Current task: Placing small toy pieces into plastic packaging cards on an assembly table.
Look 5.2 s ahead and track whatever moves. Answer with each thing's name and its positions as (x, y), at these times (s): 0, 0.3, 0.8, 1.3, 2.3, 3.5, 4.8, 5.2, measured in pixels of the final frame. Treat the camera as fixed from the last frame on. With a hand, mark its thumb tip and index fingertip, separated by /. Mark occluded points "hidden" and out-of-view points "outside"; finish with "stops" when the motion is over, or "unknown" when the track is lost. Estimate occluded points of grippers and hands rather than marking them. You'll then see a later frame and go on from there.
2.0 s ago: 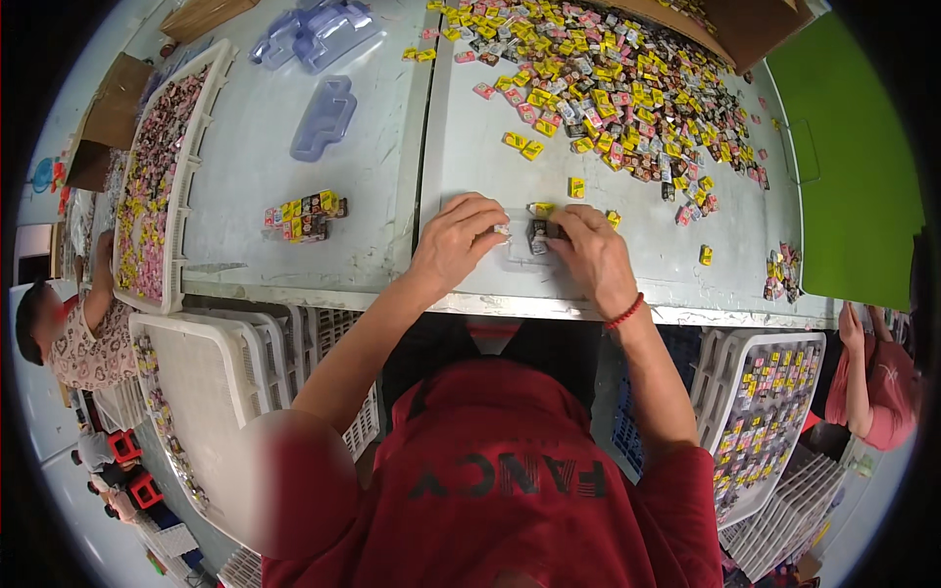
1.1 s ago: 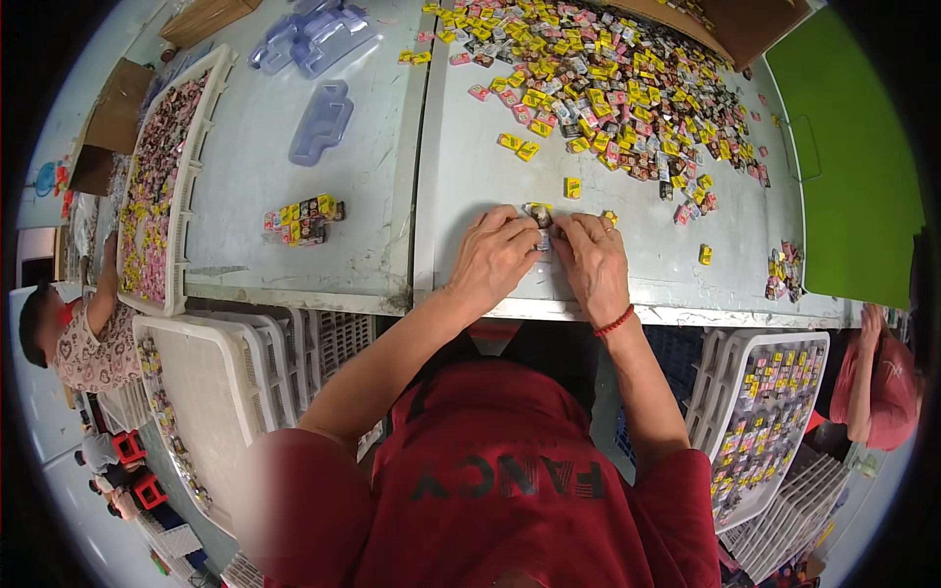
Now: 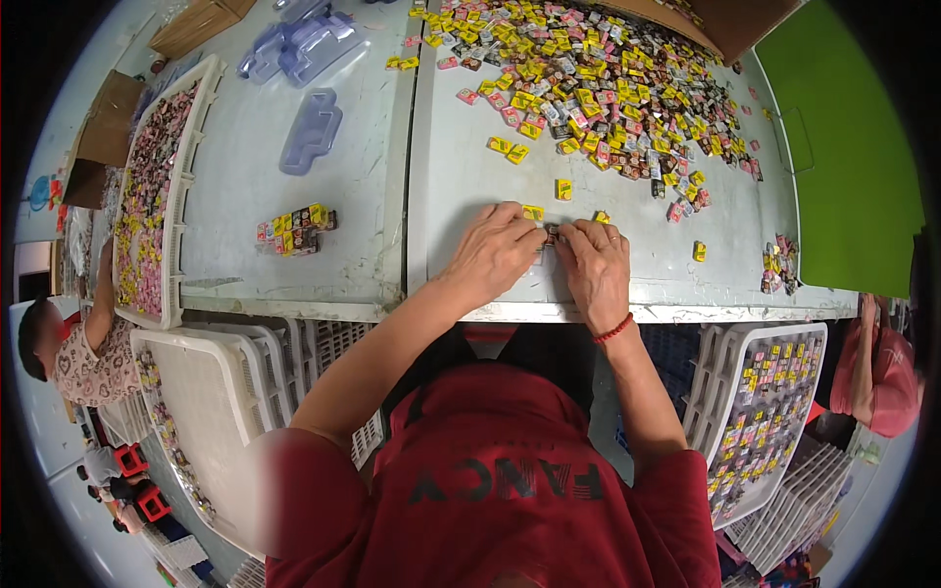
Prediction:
clear plastic blister tray: (538, 245) (542, 245) (515, 243) (530, 245) (525, 245) (503, 235) stops
small dark toy piece: (551, 234) (550, 234) hidden hidden hidden (499, 231) stops
small pink toy piece: hidden hidden hidden (614, 162) (580, 232) (528, 226) hidden hidden
left hand: (530, 255)/(539, 237) (530, 246)/(534, 224) (511, 230)/(509, 206) (584, 166)/(590, 157) (526, 249)/(527, 235) (465, 230)/(467, 208) (480, 238)/(476, 227) (482, 224)/(466, 218)
right hand: (564, 245)/(565, 229) (562, 245)/(562, 229) (532, 252)/(533, 231) (617, 170)/(623, 154) (580, 241)/(578, 220) (538, 211)/(543, 197) (516, 242)/(516, 219) (518, 238)/(517, 217)

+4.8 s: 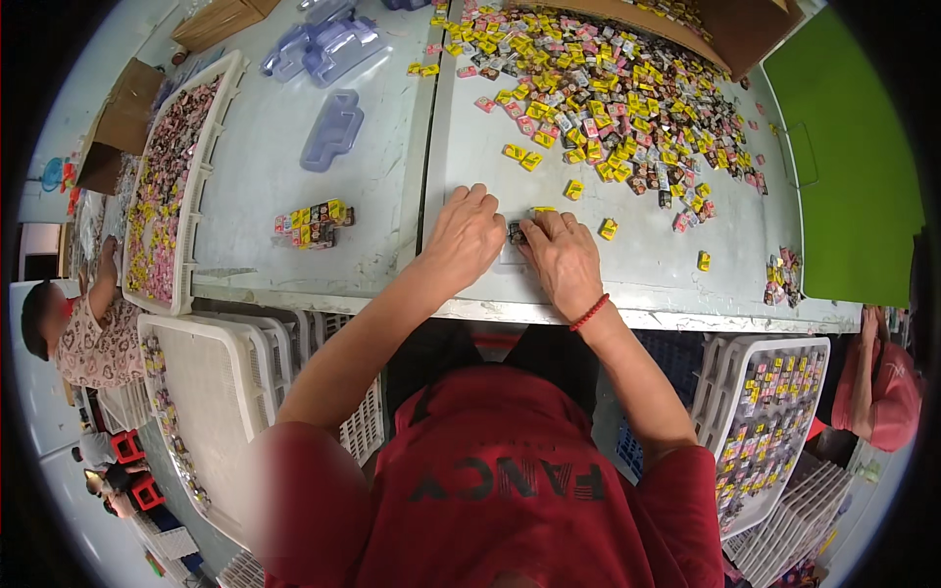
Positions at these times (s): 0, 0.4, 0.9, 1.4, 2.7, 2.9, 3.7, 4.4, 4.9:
clear plastic blister tray: (513, 240) (512, 236) (528, 234) (528, 234) (514, 237) (513, 237) (527, 226) (527, 226) (515, 221)
small yellow toy piece: (573, 190) (573, 190) (572, 191) (563, 233) (553, 225) (549, 225) (569, 218) (569, 218) (555, 223)
small yellow toy piece: (543, 209) (543, 209) (543, 209) (543, 209) (540, 211) (543, 208) (565, 190) (565, 192) (595, 239)
small white toy piece: hidden (487, 219) hidden hidden hidden hidden hidden hidden (476, 200)
small pink toy piece: hidden hidden (543, 229) hidden (522, 229) (520, 231) hidden hidden hidden
left hand: (491, 241)/(488, 230) (494, 226)/(479, 220) (524, 237)/(518, 222) (538, 260)/(546, 235) (493, 208)/(492, 199) (525, 200)/(516, 196) (554, 182)/(548, 179) (556, 165)/(564, 172) (539, 262)/(555, 235)
right hand: (527, 245)/(527, 223) (529, 242)/(529, 221) (573, 198)/(571, 176) (565, 245)/(567, 227) (549, 210)/(550, 198) (550, 213)/(547, 199) (565, 194)/(564, 187) (576, 190)/(569, 169) (598, 240)/(592, 224)

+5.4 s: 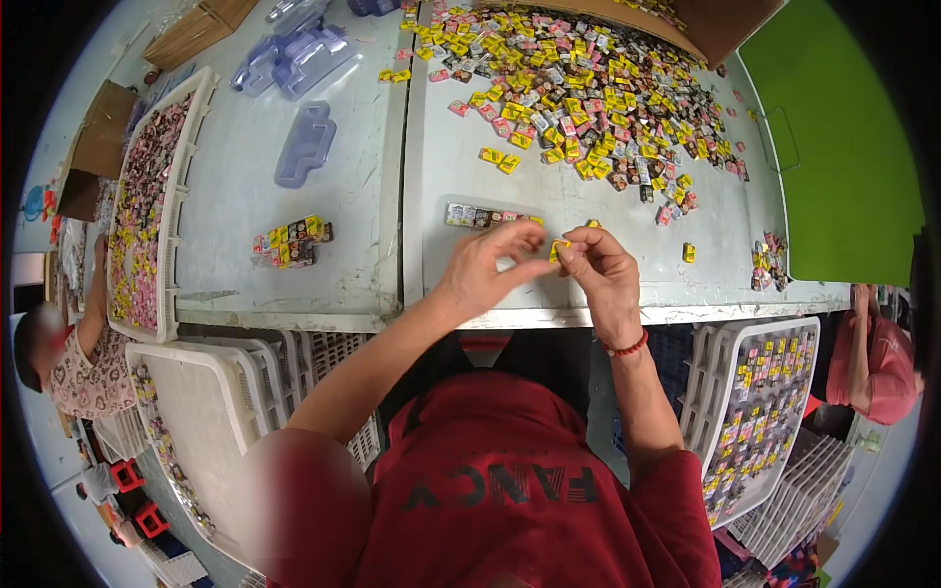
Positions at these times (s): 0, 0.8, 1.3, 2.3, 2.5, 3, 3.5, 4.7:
small yellow toy piece: (537, 222) (535, 223) (531, 224) (528, 223) (527, 222) (521, 220) (527, 215) (518, 218)
small yellow toy piece: (559, 251) (578, 276) (554, 240) (554, 240) (556, 240) (553, 234) (543, 221) (554, 241)
small white toy piece: (456, 215) (455, 212) (447, 225) (446, 231) (447, 231) (441, 230) (445, 229) hidden
left hand: (540, 264)/(539, 233) (543, 288)/(551, 253) (526, 273)/(530, 230) (531, 236)/(522, 211) (529, 230)/(523, 209) (523, 228)/(519, 199) (529, 226)/(528, 194) (489, 236)/(492, 221)
right hand: (564, 252)/(562, 236) (578, 279)/(575, 262) (562, 241)/(563, 227) (558, 242)/(559, 229) (560, 241)/(562, 229) (556, 235)/(558, 224) (552, 220)/(555, 210) (560, 238)/(561, 228)

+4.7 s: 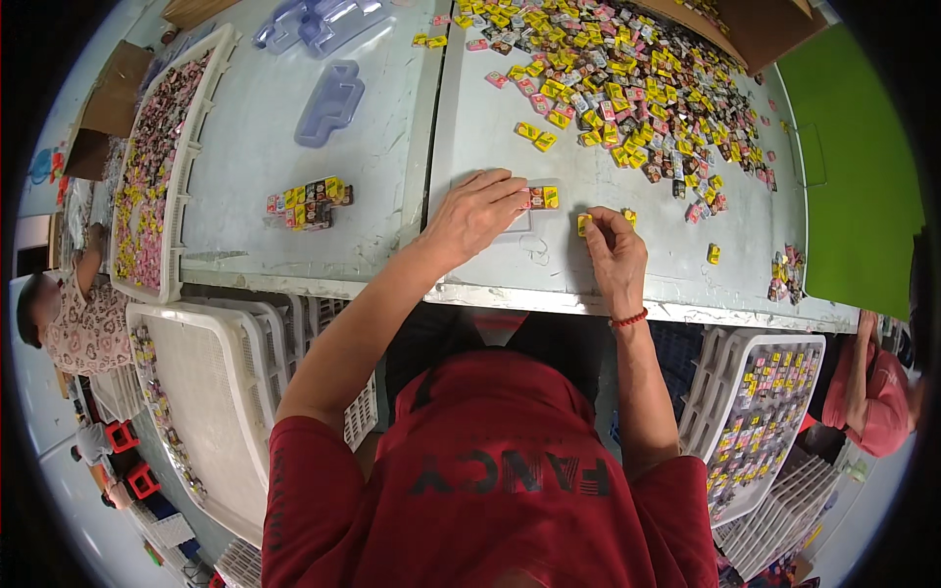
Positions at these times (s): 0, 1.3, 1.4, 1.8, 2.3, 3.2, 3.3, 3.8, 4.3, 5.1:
small yellow toy piece: hidden hidden hidden hidden (550, 124) (629, 221) stops
small yellow toy piece: hidden hidden hidden hidden hidden (552, 138) (550, 128) (502, 139) (496, 140) (531, 214)
small dark toy piece: hidden hidden hidden hidden hidden hidden hidden hidden (667, 187) (539, 214)
left hand: (516, 212)/(522, 197) (528, 127)/(531, 112) (537, 119)/(542, 106) (526, 129)/(531, 112) (529, 143)/(530, 118) (549, 146)/(547, 127) (549, 142)/(546, 128) (498, 144)/(497, 132) (492, 143)/(491, 132) (525, 233)/(528, 221)
right hand: (588, 223)/(589, 213) (577, 138)/(578, 122) (569, 129)/(569, 113) (564, 135)/(568, 112) (557, 136)/(560, 117) (629, 243)/(638, 225) (617, 242)/(629, 221) (644, 249)/(648, 239) (671, 192)/(677, 192) (544, 227)/(547, 218)

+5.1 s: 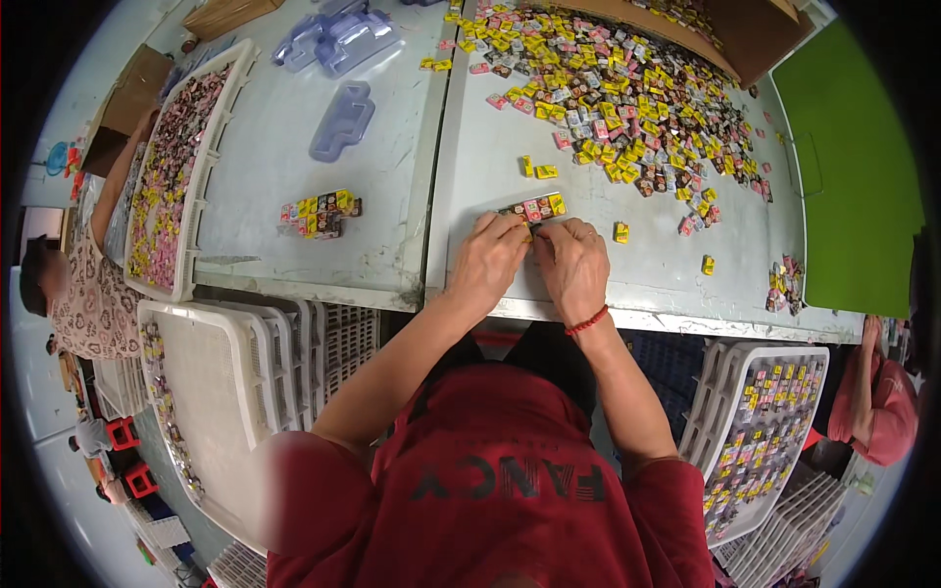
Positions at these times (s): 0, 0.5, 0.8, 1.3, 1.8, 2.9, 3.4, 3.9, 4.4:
clear plastic blister tray: (523, 216) (521, 215) (518, 217) (520, 219) (523, 218) (519, 218) (519, 217) (505, 211) (326, 205)
small yellow toy piece: (556, 204) (557, 201) (558, 202) (558, 206) hidden (558, 204) (559, 200) (550, 207) (362, 192)
small yellow toy piece: (528, 229) (528, 225) (525, 232) (527, 232) (526, 233) (524, 232) (526, 230) (505, 228) (324, 215)
small pink toy piece: hidden hidden (511, 234) (513, 235) hidden hidden (513, 233) (492, 227) hidden
left hand: (523, 248)/(525, 235) (521, 267)/(525, 233) (473, 242)/(459, 211) (475, 220)/(467, 201) (515, 248)/(524, 213) (514, 275)/(515, 244) (456, 236)/(448, 210) (441, 211)/(433, 190) (288, 201)/(287, 198)
right hand: (540, 242)/(544, 233) (546, 250)/(543, 234) (576, 222)/(582, 206) (565, 225)/(569, 203) (550, 244)/(544, 222) (547, 252)/(542, 236) (584, 199)/(589, 185) (555, 207)/(554, 192) (365, 188)/(374, 177)

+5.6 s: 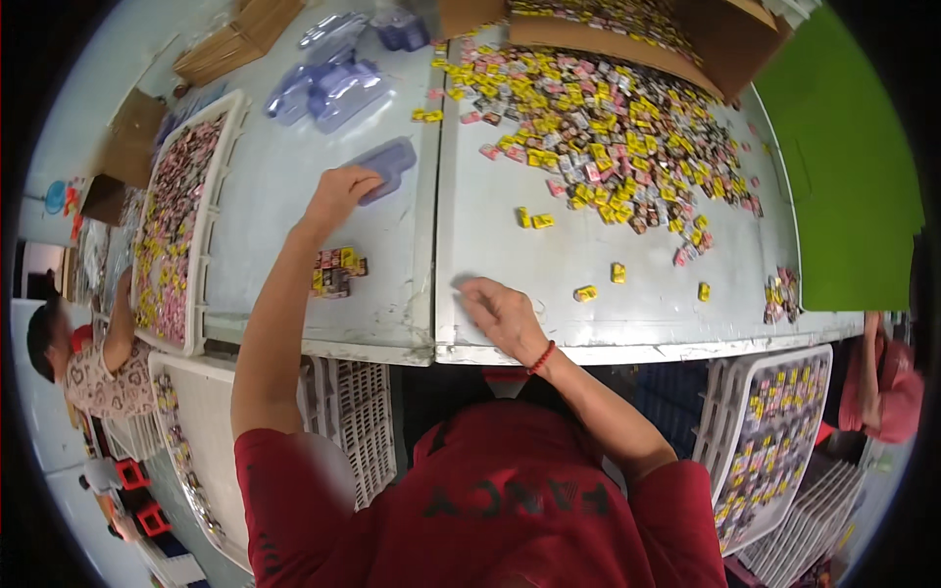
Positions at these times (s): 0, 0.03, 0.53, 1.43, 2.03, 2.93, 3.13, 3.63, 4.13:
clear plastic blister tray: (375, 172) (378, 172) (421, 197) (526, 266) stops
bunch of pink and dark toy pieces: hidden hidden hidden (558, 213) (574, 214) (546, 207) (539, 205) (506, 284) (521, 252)
bunch of yellow and white toy pieces: hidden hidden hidden hidden hidden hidden (593, 203) (569, 271) (551, 264)
left hand: (386, 193)/(386, 189) (386, 190)/(387, 185) (419, 211)/(426, 200) (554, 217)/(553, 207) (577, 215)/(571, 204) (575, 224)/(575, 210) (543, 217)/(542, 192) (504, 289)/(497, 268) (516, 262)/(514, 240)
right hand: (472, 301)/(471, 288) (472, 302)/(471, 290) (565, 285)/(565, 261) (589, 234)/(587, 219) (623, 229)/(622, 219) (588, 181)/(587, 173) (592, 209)/(592, 193) (569, 275)/(571, 258) (551, 271)/(553, 256)

